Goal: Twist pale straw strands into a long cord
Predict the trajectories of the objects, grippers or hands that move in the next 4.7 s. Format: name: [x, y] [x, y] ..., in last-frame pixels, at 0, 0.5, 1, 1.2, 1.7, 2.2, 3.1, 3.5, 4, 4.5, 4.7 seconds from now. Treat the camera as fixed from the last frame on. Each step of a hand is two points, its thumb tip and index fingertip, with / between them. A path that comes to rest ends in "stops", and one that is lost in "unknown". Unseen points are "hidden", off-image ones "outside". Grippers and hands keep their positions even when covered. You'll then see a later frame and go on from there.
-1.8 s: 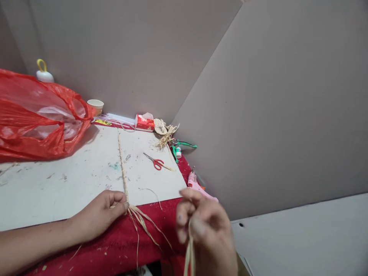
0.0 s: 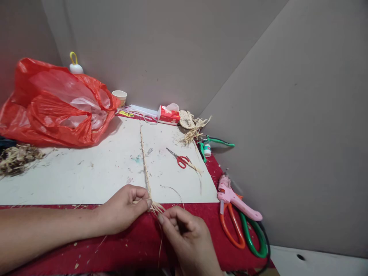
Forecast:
long wide straw strip: hidden hidden [170, 266] [171, 266] [173, 235] [177, 236] hidden hidden hidden hidden hidden
left hand: [155, 201]/[146, 213] [155, 202]/[149, 214] [153, 200]/[147, 215] [153, 201]/[145, 214] [154, 199]/[147, 212] [152, 202]/[146, 212] [150, 205]/[142, 218] [153, 204]/[146, 218] [155, 203]/[145, 214] [149, 205]/[144, 218] [150, 204]/[150, 219]
right hand: [161, 217]/[163, 230] [158, 213]/[154, 217] [154, 207]/[154, 216] [155, 208]/[155, 217] [166, 198]/[159, 189] [154, 203]/[152, 214] [145, 215]/[147, 231] [146, 216]/[145, 222] [155, 208]/[152, 195] [147, 206]/[149, 224] [147, 203]/[150, 223]

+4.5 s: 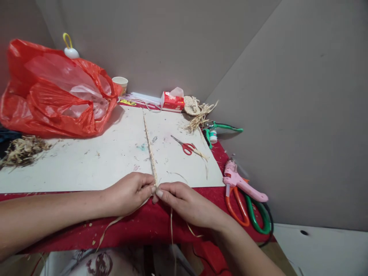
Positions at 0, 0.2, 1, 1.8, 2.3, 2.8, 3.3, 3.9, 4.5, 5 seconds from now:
left hand: [157, 190]/[154, 202] [158, 188]/[159, 202] [153, 202]/[155, 207] [149, 191]/[154, 187] [153, 195]/[150, 202] [157, 194]/[149, 200] [158, 194]/[150, 200] [167, 190]/[161, 203] [167, 196]/[162, 203] [166, 194]/[159, 203]
right hand: [156, 190]/[159, 207] [156, 187]/[160, 206] [155, 195]/[156, 209] [153, 193]/[154, 204] [153, 196]/[161, 208] [157, 194]/[163, 208] [163, 196]/[169, 211] [159, 213]/[159, 225] [220, 182]/[218, 190] [202, 151]/[202, 154]

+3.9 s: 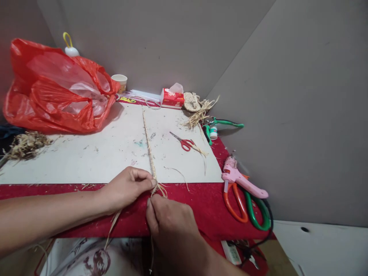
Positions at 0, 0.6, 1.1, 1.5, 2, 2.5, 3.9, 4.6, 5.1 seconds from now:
short flat straw piece: [198, 150] [198, 150] [194, 147] [207, 144] [214, 145] [185, 151] stops
thin straw strand: [205, 162] [205, 162] [204, 159] [213, 158] [220, 161] [218, 165] [166, 204] [164, 190] [161, 190]
right hand: [153, 205]/[153, 216] [213, 175]/[211, 183] [200, 146]/[200, 150] [208, 145]/[208, 151] [218, 146]/[217, 151] [209, 146]/[212, 151] [162, 197]/[162, 210] [167, 193]/[162, 200] [163, 195]/[166, 209]

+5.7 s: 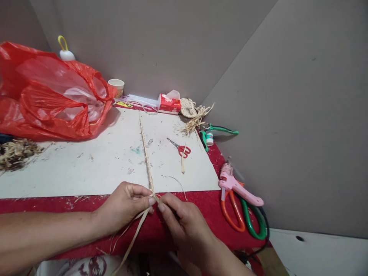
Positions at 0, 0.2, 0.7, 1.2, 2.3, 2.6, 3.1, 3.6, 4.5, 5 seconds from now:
braided straw cord: [148, 164] [147, 164] [148, 165] [146, 166] [146, 167] [145, 166] [143, 171] stops
left hand: [157, 200]/[157, 209] [158, 200]/[158, 207] [156, 198]/[154, 206] [159, 199]/[158, 208] [145, 202]/[154, 212] [145, 205]/[146, 220] [146, 220]/[150, 223] [150, 225]/[157, 215] [153, 220]/[158, 204] [144, 198]/[145, 191]
right hand: [159, 206]/[160, 217] [160, 205]/[161, 216] [161, 204]/[162, 215] [148, 211]/[141, 191] [149, 198]/[158, 214] [149, 203]/[152, 216] [145, 205]/[150, 220] [146, 206]/[154, 218] [143, 202]/[156, 220] [148, 201]/[147, 214]

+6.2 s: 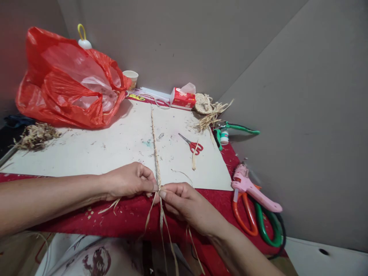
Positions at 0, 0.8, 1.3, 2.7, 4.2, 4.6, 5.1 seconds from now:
braided straw cord: [156, 159] [157, 158] [155, 144] [151, 97] [159, 101] [159, 95] [153, 92]
left hand: [158, 190]/[157, 195] [168, 186]/[162, 193] [165, 169]/[161, 174] [144, 115]/[141, 118] [157, 102]/[152, 112] [156, 103]/[155, 112] [148, 93]/[154, 94]
right hand: [158, 190]/[157, 206] [159, 187]/[162, 203] [165, 186]/[174, 206] [162, 73]/[157, 70] [168, 101]/[168, 107] [169, 87]/[165, 88] [164, 89]/[161, 97]

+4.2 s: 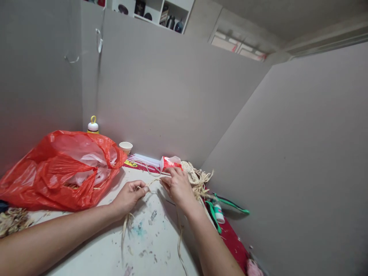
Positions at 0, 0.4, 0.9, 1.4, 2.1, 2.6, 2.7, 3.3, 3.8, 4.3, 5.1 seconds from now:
braided straw cord: [154, 181] [154, 180] [149, 177] [150, 180] [146, 184] [150, 183] [151, 184] [150, 188] [149, 194] [154, 194] [154, 190]
left hand: [152, 188]/[147, 194] [151, 189]/[150, 194] [145, 180]/[149, 175] [144, 183]/[146, 194] [143, 189]/[153, 179] [143, 191]/[147, 184] [142, 193]/[149, 181] [142, 192]/[150, 177] [146, 199]/[153, 196] [152, 201]/[150, 208] [150, 201]/[148, 209]
right hand: [162, 180]/[163, 184] [163, 174]/[159, 173] [159, 178]/[156, 183] [159, 175]/[160, 179] [146, 185]/[144, 181] [150, 184]/[152, 185] [152, 185]/[154, 187] [155, 183]/[158, 191] [150, 187]/[159, 193] [157, 187]/[163, 189] [156, 170]/[154, 173]

